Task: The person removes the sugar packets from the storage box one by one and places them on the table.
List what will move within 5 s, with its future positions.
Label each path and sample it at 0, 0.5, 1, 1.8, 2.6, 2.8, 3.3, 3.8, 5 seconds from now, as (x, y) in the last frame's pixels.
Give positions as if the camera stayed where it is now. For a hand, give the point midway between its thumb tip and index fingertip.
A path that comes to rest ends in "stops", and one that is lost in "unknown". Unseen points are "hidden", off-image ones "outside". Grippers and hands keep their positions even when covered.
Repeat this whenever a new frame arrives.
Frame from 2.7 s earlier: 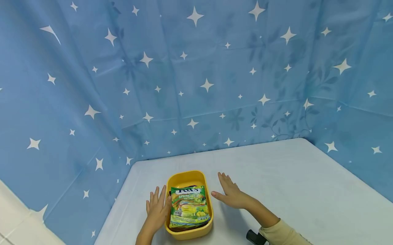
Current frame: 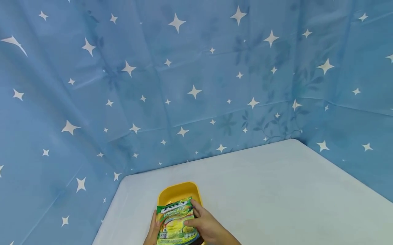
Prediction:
green Fox's candy packet: (177, 223) (176, 221) (177, 219) (181, 210) (192, 193) (198, 189) (213, 181) (220, 182) (224, 194)
right hand: (191, 211) (190, 215) (191, 210) (195, 199) (206, 185) (211, 181) (225, 174) (232, 174) (233, 186)

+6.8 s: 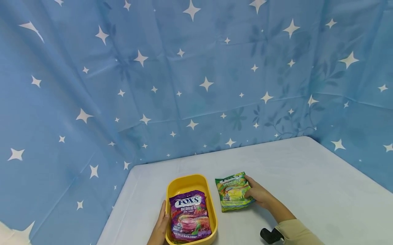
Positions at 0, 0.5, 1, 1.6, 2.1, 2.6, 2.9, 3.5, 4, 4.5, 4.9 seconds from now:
right hand: (248, 187) (250, 189) (251, 190) (251, 190) (250, 188) (248, 183) (243, 182) (229, 182) (216, 183) (203, 187) (199, 193)

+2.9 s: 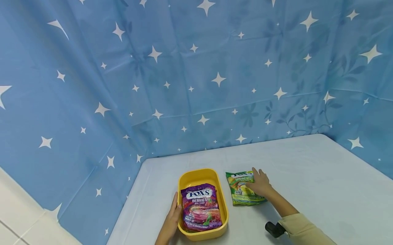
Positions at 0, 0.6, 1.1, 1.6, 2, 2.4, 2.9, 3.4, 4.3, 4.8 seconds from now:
right hand: (254, 177) (239, 177) (226, 177) (214, 181) (210, 186) (212, 191) (210, 193) (208, 193) (205, 194) (202, 192)

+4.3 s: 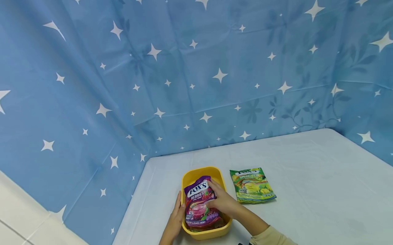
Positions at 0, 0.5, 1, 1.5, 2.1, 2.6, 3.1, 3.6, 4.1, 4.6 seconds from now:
purple Fox's berries candy packet: (201, 202) (200, 201) (201, 202) (203, 200) (204, 196) (211, 191) (226, 187) (241, 184) (256, 180) (267, 176)
right hand: (209, 193) (206, 192) (211, 193) (213, 192) (215, 187) (222, 183) (238, 180) (252, 177) (269, 172) (281, 168)

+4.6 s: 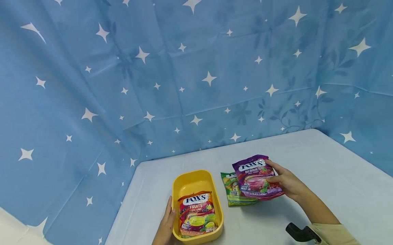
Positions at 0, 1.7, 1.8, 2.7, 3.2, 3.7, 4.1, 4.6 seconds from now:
purple Fox's berries candy packet: (257, 178) (281, 174) (281, 174) (281, 177) (282, 179) stops
right hand: (269, 169) (291, 163) unknown

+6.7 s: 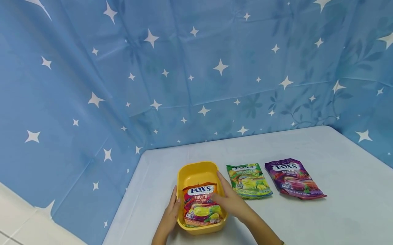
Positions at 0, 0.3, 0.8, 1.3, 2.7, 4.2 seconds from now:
right hand: (216, 183) (212, 186) (212, 189) (214, 189) (206, 190) (208, 192)

